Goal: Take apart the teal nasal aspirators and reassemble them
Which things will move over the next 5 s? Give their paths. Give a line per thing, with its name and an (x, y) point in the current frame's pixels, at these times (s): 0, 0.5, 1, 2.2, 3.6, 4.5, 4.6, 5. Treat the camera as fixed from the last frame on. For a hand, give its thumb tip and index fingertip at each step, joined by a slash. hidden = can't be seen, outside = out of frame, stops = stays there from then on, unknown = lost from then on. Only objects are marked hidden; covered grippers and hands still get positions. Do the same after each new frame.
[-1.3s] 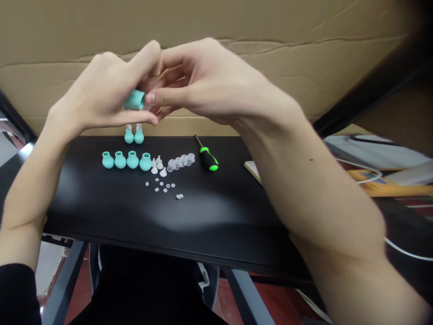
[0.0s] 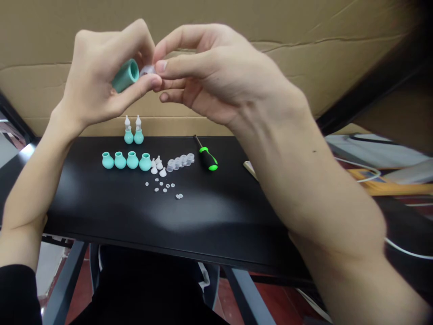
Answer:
teal aspirator bulb: (125, 76) (124, 73) (129, 69) (132, 78) (133, 100) (95, 128) (93, 130) (85, 135)
clear plastic chamber: (148, 71) (147, 67) (151, 70) (155, 83) (183, 147) (183, 154) stops
left hand: (151, 78)/(136, 73) (146, 74)/(139, 63) (161, 74)/(139, 67) (160, 89)/(146, 71) (159, 112)/(139, 107) unknown
right hand: (153, 76)/(161, 60) (146, 82)/(164, 64) (148, 80)/(157, 74) (150, 76)/(153, 85) (178, 150)/(181, 148) (168, 151)/(173, 146) (168, 150)/(172, 145) (171, 146)/(174, 141)

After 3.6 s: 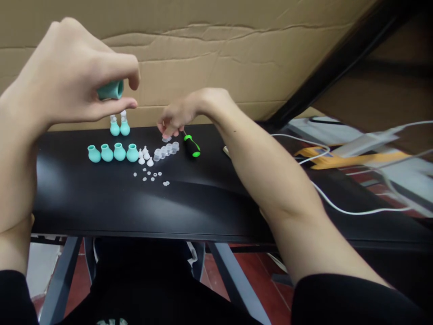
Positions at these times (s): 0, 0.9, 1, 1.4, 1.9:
teal aspirator bulb: (110, 90) (76, 122) (74, 124) (67, 131) (80, 141)
right hand: (163, 141)/(166, 139) (154, 142)/(159, 137) (154, 142)/(157, 136) (156, 137)/(159, 132) (157, 136)/(157, 129)

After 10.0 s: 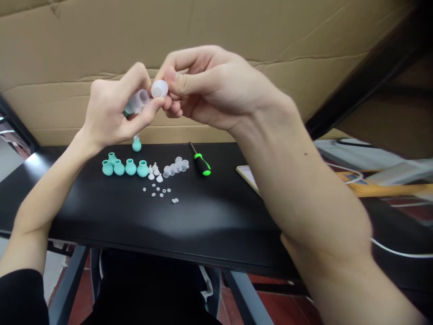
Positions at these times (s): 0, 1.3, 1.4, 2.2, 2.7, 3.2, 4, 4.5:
teal aspirator bulb: (129, 109) (129, 107) (131, 108) (133, 111) (126, 109) (122, 110) (99, 96) (110, 103)
clear plastic chamber: (139, 100) (136, 100) (139, 103) (140, 107) (132, 104) (130, 105) (108, 87) (119, 96)
white aspirator nozzle tip: (160, 89) (146, 93) (147, 98) (147, 102) (140, 98) (141, 100) (118, 81) (129, 90)
left hand: (160, 99)/(152, 95) (155, 100)/(146, 91) (155, 102)/(147, 96) (148, 106)/(149, 102) (147, 103)/(143, 97) (150, 109)/(140, 98) (119, 86)/(121, 81) (132, 98)/(127, 90)
right hand: (150, 84)/(163, 96) (145, 97)/(161, 95) (150, 100)/(160, 98) (154, 101)/(136, 100) (134, 99)/(128, 92) (145, 99)/(131, 105) unknown

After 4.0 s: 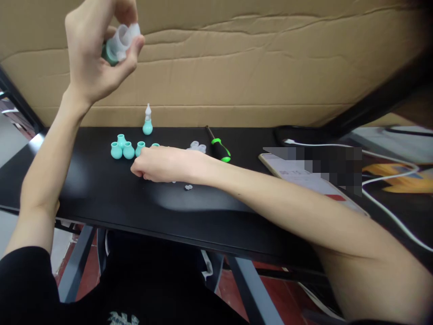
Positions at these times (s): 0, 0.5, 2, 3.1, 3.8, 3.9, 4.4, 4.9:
teal aspirator bulb: (109, 53) (122, 65) (132, 72) (133, 73) (124, 64) (127, 66) (132, 72) (137, 88)
clear plastic chamber: (120, 41) (133, 56) (143, 68) (144, 69) (136, 58) (140, 59) (148, 68) (149, 87)
white aspirator nozzle tip: (134, 32) (146, 48) (153, 62) (154, 64) (155, 70) (159, 72) (166, 78) (183, 121)
left hand: (136, 39)/(137, 32) (150, 58)/(144, 49) (153, 73)/(148, 63) (154, 74)/(144, 67) (165, 77)/(149, 74) (169, 75)/(149, 75) (174, 87)/(161, 83) (165, 105)/(159, 98)

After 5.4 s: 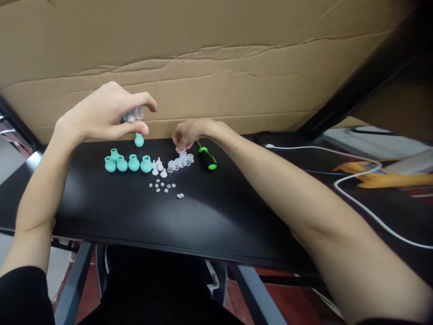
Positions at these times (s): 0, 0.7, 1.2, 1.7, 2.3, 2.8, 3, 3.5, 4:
teal aspirator bulb: (125, 117) (130, 106) (136, 88) (136, 92) (129, 92) (129, 97) (130, 106) (135, 118) (135, 120)
clear plastic chamber: (136, 113) (141, 100) (151, 86) (151, 91) (193, 33) (173, 101) (171, 132) hidden hidden
left hand: (149, 134)/(154, 121) (143, 115)/(163, 77) (152, 95)/(147, 99) (146, 97)/(142, 105) (152, 114)/(147, 95) (152, 120)/(143, 105) (151, 131)/(144, 112) (149, 138)/(154, 127) (151, 138)/(150, 131)
right hand: (178, 149)/(178, 150) (136, 117)/(148, 119) (137, 78)/(162, 105) (139, 64)/(155, 106) outside/(181, 57) (171, 112)/(174, 111) (174, 141)/(170, 140) (170, 160)/(169, 159) (167, 161)/(169, 161)

